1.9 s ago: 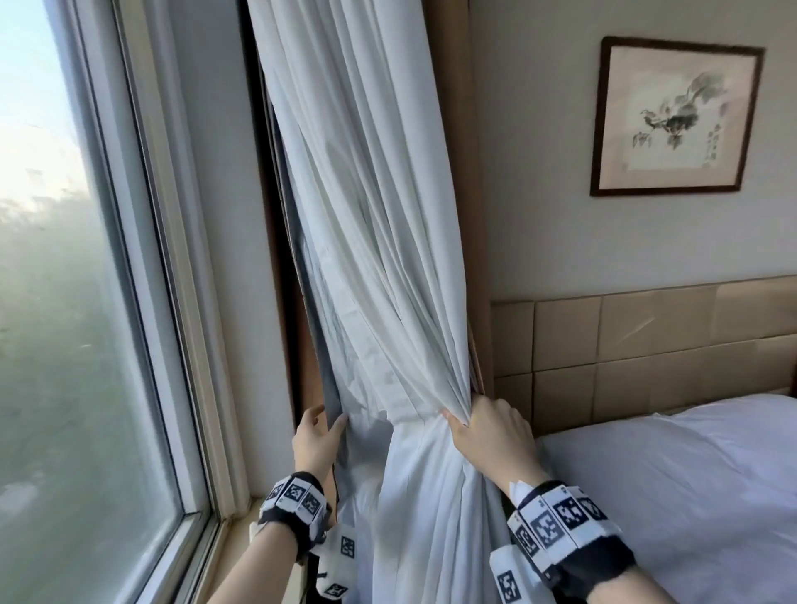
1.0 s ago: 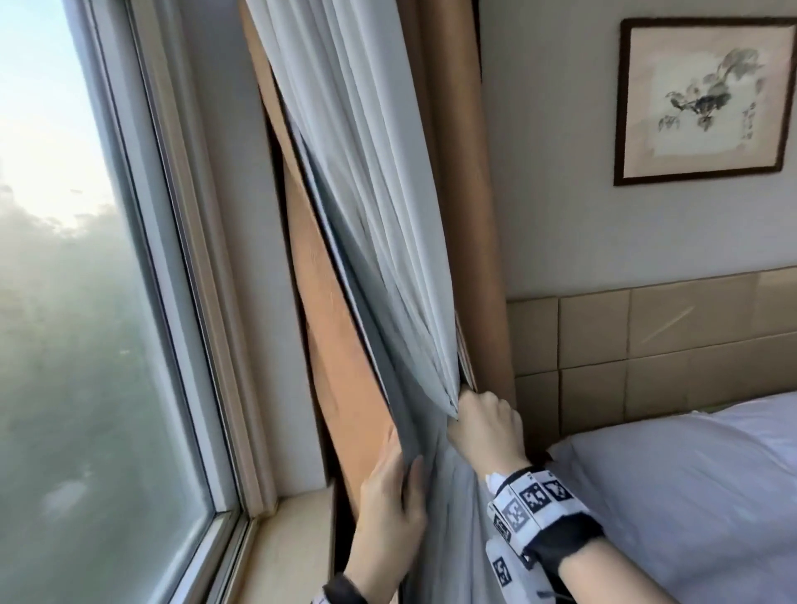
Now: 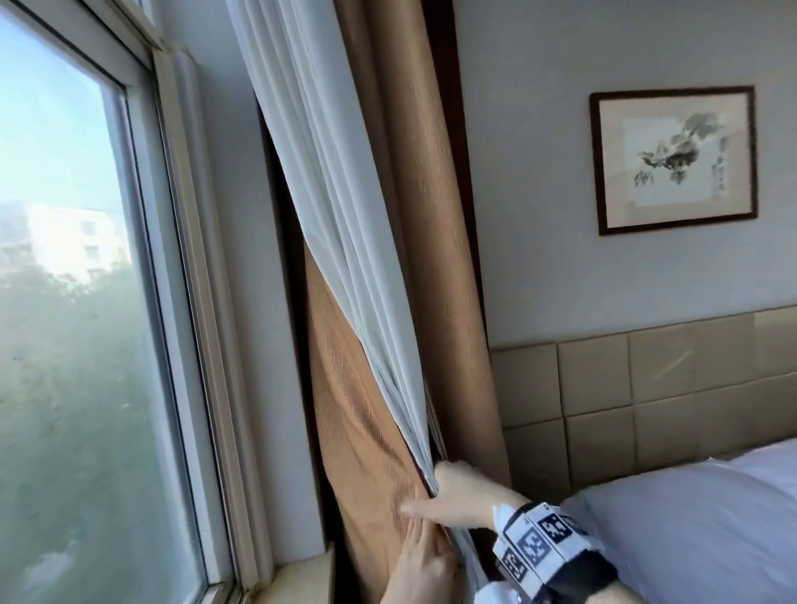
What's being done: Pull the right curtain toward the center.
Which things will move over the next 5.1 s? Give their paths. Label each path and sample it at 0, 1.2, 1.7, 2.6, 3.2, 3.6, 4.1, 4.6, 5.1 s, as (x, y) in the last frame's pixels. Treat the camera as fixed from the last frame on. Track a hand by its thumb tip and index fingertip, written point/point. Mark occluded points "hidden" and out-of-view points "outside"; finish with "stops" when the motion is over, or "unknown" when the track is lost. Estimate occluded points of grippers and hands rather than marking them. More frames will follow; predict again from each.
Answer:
brown curtain: (442, 299) (446, 430) (446, 421) (438, 445) (428, 434) (424, 435) (419, 412) (418, 381) (407, 420)
white sheer curtain: (361, 262) (393, 435) (384, 423) (362, 394) (341, 359) (328, 349) (327, 323) (328, 301) (326, 339)
left hand: (442, 562)/(452, 534) (432, 474)/(398, 441) (442, 475)/(387, 453) (393, 493)/(425, 428) (391, 488)/(409, 446) (380, 488)/(398, 449) (384, 493)/(401, 451) (432, 478)/(418, 468) (375, 511)/(387, 489)
right hand: (398, 501)/(425, 495) (426, 549)/(415, 494) (429, 542)/(412, 509) outside outside (485, 527)/(509, 476) (464, 521)/(500, 470) (425, 566)/(432, 512) (458, 569)/(414, 542)

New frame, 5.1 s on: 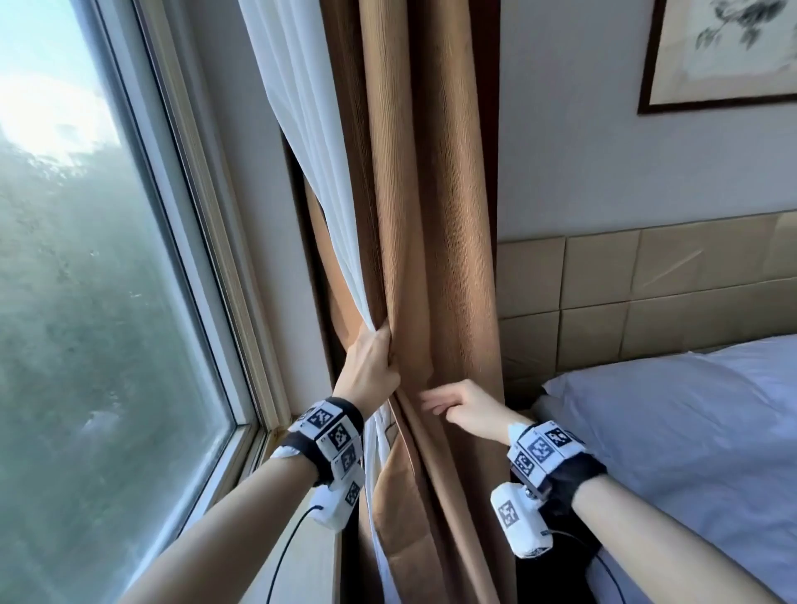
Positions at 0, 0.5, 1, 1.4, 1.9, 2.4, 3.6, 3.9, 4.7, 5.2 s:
brown curtain: (417, 286) (411, 269) (404, 282) (401, 291) (393, 296) (388, 290) (369, 304) (381, 301) stops
white sheer curtain: (334, 199) (322, 178) (323, 187) (312, 194) (310, 203) (292, 197) (284, 220) (287, 209) (296, 209) (307, 212)
left hand: (384, 364)/(395, 347) (371, 361)/(394, 315) (415, 336)/(403, 336) (365, 366)/(384, 295) (356, 363)/(371, 327) (357, 362)/(367, 329) (331, 357)/(344, 331) (343, 359)/(356, 333) (341, 367)/(363, 293) (346, 362)/(366, 334)
right hand: (456, 414)/(417, 393) (464, 343)/(475, 329) (417, 393)/(413, 376) (428, 388)/(412, 380) (442, 345)/(445, 339) (447, 381)/(455, 359) (424, 370)/(430, 384) (449, 393)/(456, 407) (438, 362)/(448, 327) (416, 355)/(428, 354)

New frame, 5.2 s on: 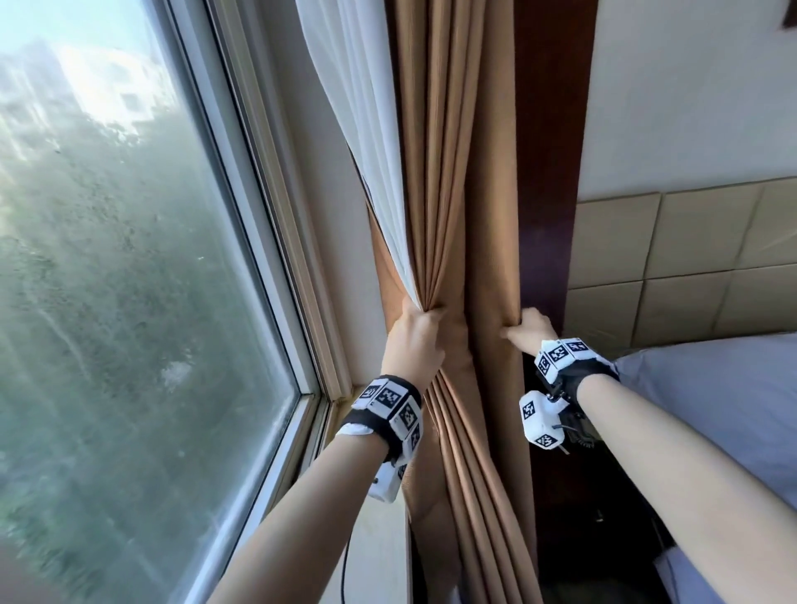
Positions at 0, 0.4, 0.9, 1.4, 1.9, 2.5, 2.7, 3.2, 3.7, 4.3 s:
brown curtain: (455, 268) (455, 275) (479, 267) (451, 271) (444, 273) (463, 265) (464, 266) (456, 276) (408, 276) (405, 276)
white sheer curtain: (380, 168) (367, 173) (390, 147) (348, 159) (360, 176) (374, 153) (388, 156) (376, 160) (300, 168) (312, 171)
left hand: (422, 343)/(443, 310) (419, 341)/(437, 312) (513, 327)/(469, 323) (411, 340)/(429, 271) (413, 341)/(434, 313) (443, 343)/(456, 311) (465, 345)/(469, 313) (439, 343)/(444, 330) (367, 338)/(370, 331) (379, 334)/(381, 329)
right hand: (494, 334)/(506, 332) (522, 373)/(540, 386) (490, 393)/(493, 396) (518, 353)/(512, 327) (495, 326)/(501, 314) (511, 388)/(514, 354) (484, 386)/(487, 360) (478, 403)/(454, 360) (493, 363)/(511, 322) (480, 330)/(485, 303)

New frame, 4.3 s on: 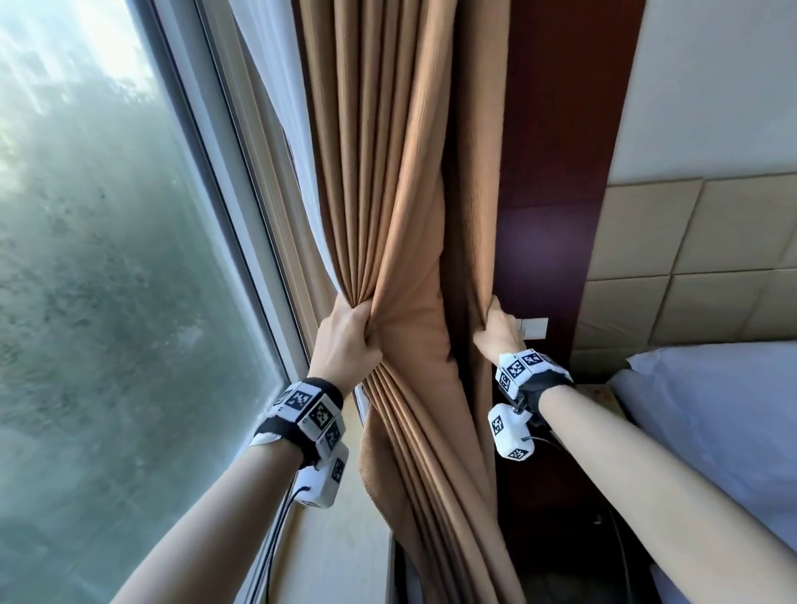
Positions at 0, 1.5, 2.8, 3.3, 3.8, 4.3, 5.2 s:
brown curtain: (405, 268) (382, 239) (453, 234) (472, 246) (445, 243) (428, 246) (428, 244)
white sheer curtain: (296, 143) (274, 94) (359, 117) (348, 127) (357, 135) (342, 139) (342, 149)
left hand: (369, 336)/(372, 331) (366, 340)/(379, 321) (467, 313)/(452, 299) (421, 333)/(435, 251) (433, 332)/(455, 297) (433, 325)/(425, 308) (404, 335)/(417, 297)
right hand: (486, 330)/(494, 299) (430, 278)/(430, 277) (456, 346)/(452, 321) (561, 341)/(549, 302) (488, 359)/(492, 331) (443, 381)/(421, 357) (455, 309)/(508, 262)

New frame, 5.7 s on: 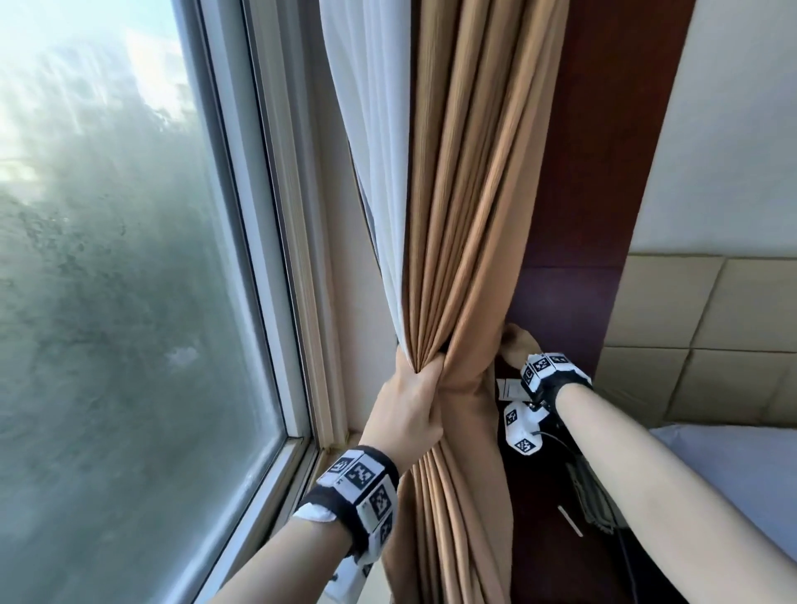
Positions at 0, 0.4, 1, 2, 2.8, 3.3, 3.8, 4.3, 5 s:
brown curtain: (455, 286) (463, 319) (519, 359) (482, 357) (455, 360) (502, 350) (511, 330) (483, 336) (488, 340)
white sheer curtain: (380, 187) (376, 208) (375, 127) (380, 162) (365, 229) (379, 183) (442, 158) (376, 161) (372, 169)
left hand: (433, 400)/(447, 363) (427, 410)/(440, 367) (457, 429)/(462, 373) (456, 412)/(452, 420) (443, 405)/(442, 417) (456, 390)/(453, 402) (535, 366)/(508, 417) (469, 413)/(459, 423) (455, 393)/(454, 399)
right hand: (489, 342)/(491, 340) (519, 371)/(529, 397) (647, 493)/(677, 539) (527, 425)/(538, 395) (496, 335)/(506, 306) (576, 418)/(580, 380) (499, 492)/(499, 411) (511, 356)/(501, 342) (555, 411)/(560, 418)

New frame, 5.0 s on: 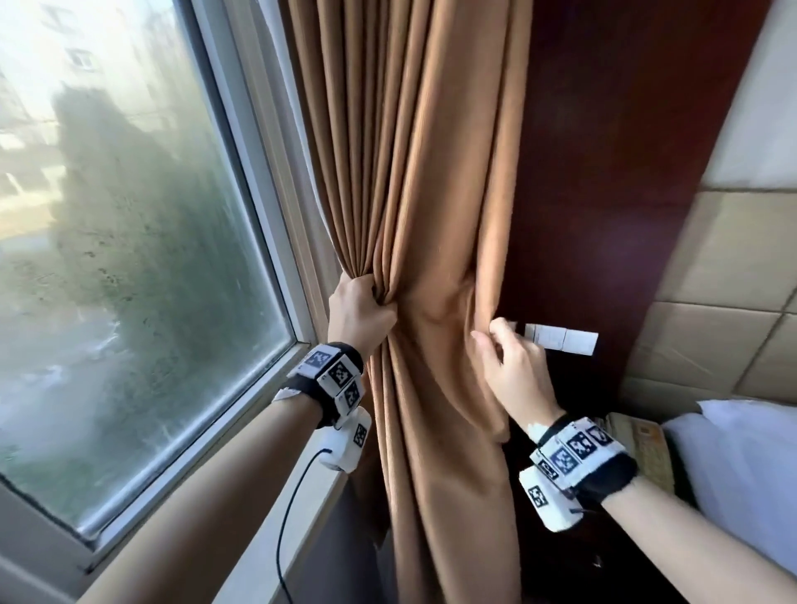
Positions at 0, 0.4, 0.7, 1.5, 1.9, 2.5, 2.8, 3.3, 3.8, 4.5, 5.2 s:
brown curtain: (421, 262) (416, 245) (407, 248) (419, 247) (414, 247) (432, 241) (430, 245) (424, 240) (414, 242) (420, 243) (418, 231)
white sheer curtain: (291, 93) (308, 72) (310, 83) (339, 107) (333, 110) (354, 113) (349, 109) (340, 102) (334, 103) (329, 88) (308, 54)
brown curtain tieback strap: hidden hidden hidden (388, 458) (421, 475) (495, 400) (496, 424) (432, 436) (473, 425) (509, 350) (444, 355)
left hand: (386, 306)/(378, 310) (409, 301)/(401, 310) (420, 302)/(391, 302) (418, 301)/(403, 300) (409, 298)/(394, 297) (434, 302)/(414, 297) (431, 305)/(412, 301) (423, 302)/(407, 301) (416, 302)/(399, 301) (422, 310)/(404, 308) (416, 309)/(394, 313)
right hand: (479, 333)/(489, 342) (412, 349)/(410, 322) (415, 348)/(400, 324) (370, 399)/(388, 391) (419, 417)/(403, 391) (494, 415)/(492, 419) (449, 368)/(449, 397) (405, 360)/(400, 377) (417, 363)/(410, 361) (503, 336)/(535, 329) (441, 283)/(456, 269)

